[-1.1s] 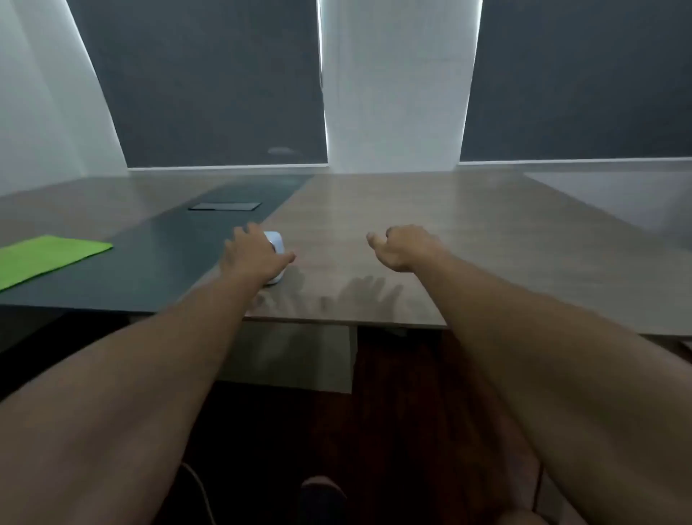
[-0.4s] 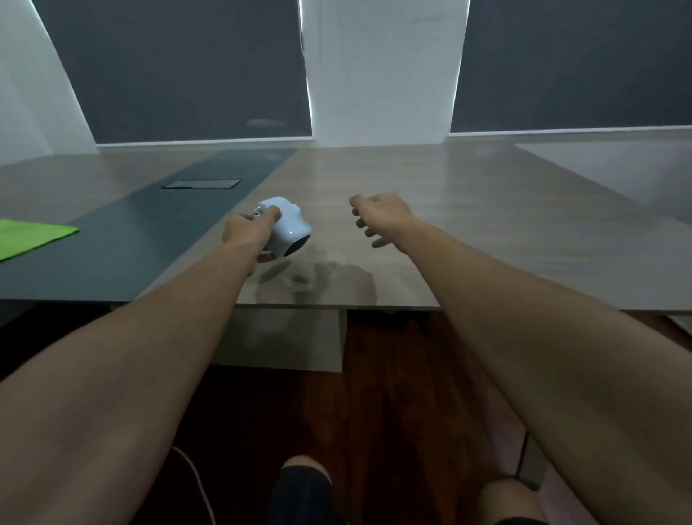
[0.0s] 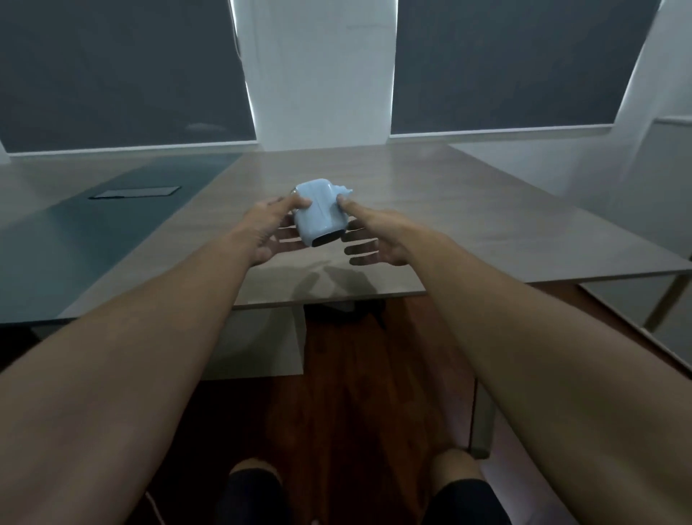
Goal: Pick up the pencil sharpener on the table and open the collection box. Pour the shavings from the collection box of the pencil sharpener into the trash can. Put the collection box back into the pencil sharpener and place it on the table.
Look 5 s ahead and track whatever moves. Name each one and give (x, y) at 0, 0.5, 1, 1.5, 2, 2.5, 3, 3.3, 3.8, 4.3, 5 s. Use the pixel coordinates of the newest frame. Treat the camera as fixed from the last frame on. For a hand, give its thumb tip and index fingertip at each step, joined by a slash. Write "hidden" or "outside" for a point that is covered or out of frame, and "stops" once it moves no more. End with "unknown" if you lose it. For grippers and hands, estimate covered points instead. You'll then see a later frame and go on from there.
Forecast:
light blue pencil sharpener: (319, 212) (391, 212) (371, 233) (367, 242) stops
translucent shavings collection box: hidden hidden (435, 234) (462, 233) (649, 307) (669, 523) outside outside outside (622, 501) (507, 262)
left hand: (311, 207)/(309, 206) (384, 208)/(381, 200) (374, 239)/(359, 209) (391, 225)/(355, 205) (623, 266)/(581, 259) (636, 496)/(604, 467) outside/(550, 511) outside/(546, 503) outside/(544, 505) (570, 466)/(557, 456) (458, 249)/(445, 233)
right hand: (335, 200)/(342, 234) (411, 210)/(406, 227) (446, 232)/(449, 230) (477, 230)/(480, 228) (672, 310)/(676, 302) outside outside outside outside (596, 459)/(636, 499) (516, 222)/(519, 250)

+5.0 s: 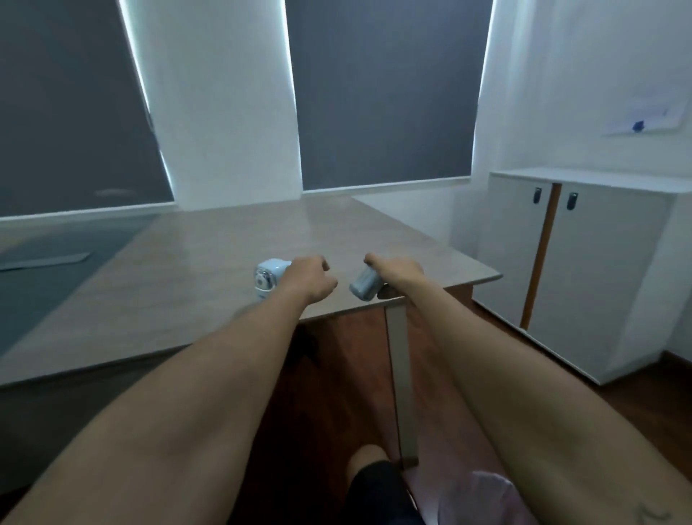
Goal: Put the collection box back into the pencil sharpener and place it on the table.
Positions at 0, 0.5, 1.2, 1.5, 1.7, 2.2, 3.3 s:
light blue pencil sharpener: (272, 277) (276, 281) (249, 270) (221, 270) (204, 271) (185, 272) (85, 311)
translucent shavings collection box: (367, 284) (319, 263) (281, 261) (255, 262) (241, 265) (224, 268) hidden
left hand: (332, 279)/(326, 269) (286, 278)/(256, 259) (241, 258)/(239, 267) (211, 257)/(211, 264) (193, 258)/(193, 263) (174, 259)/(175, 258) (100, 307)/(54, 303)
right hand: (366, 256)/(374, 275) (321, 244)/(327, 256) (286, 243)/(290, 254) (260, 247)/(267, 255) (245, 248)/(251, 256) (231, 252)/(233, 260) (189, 260)/(184, 273)

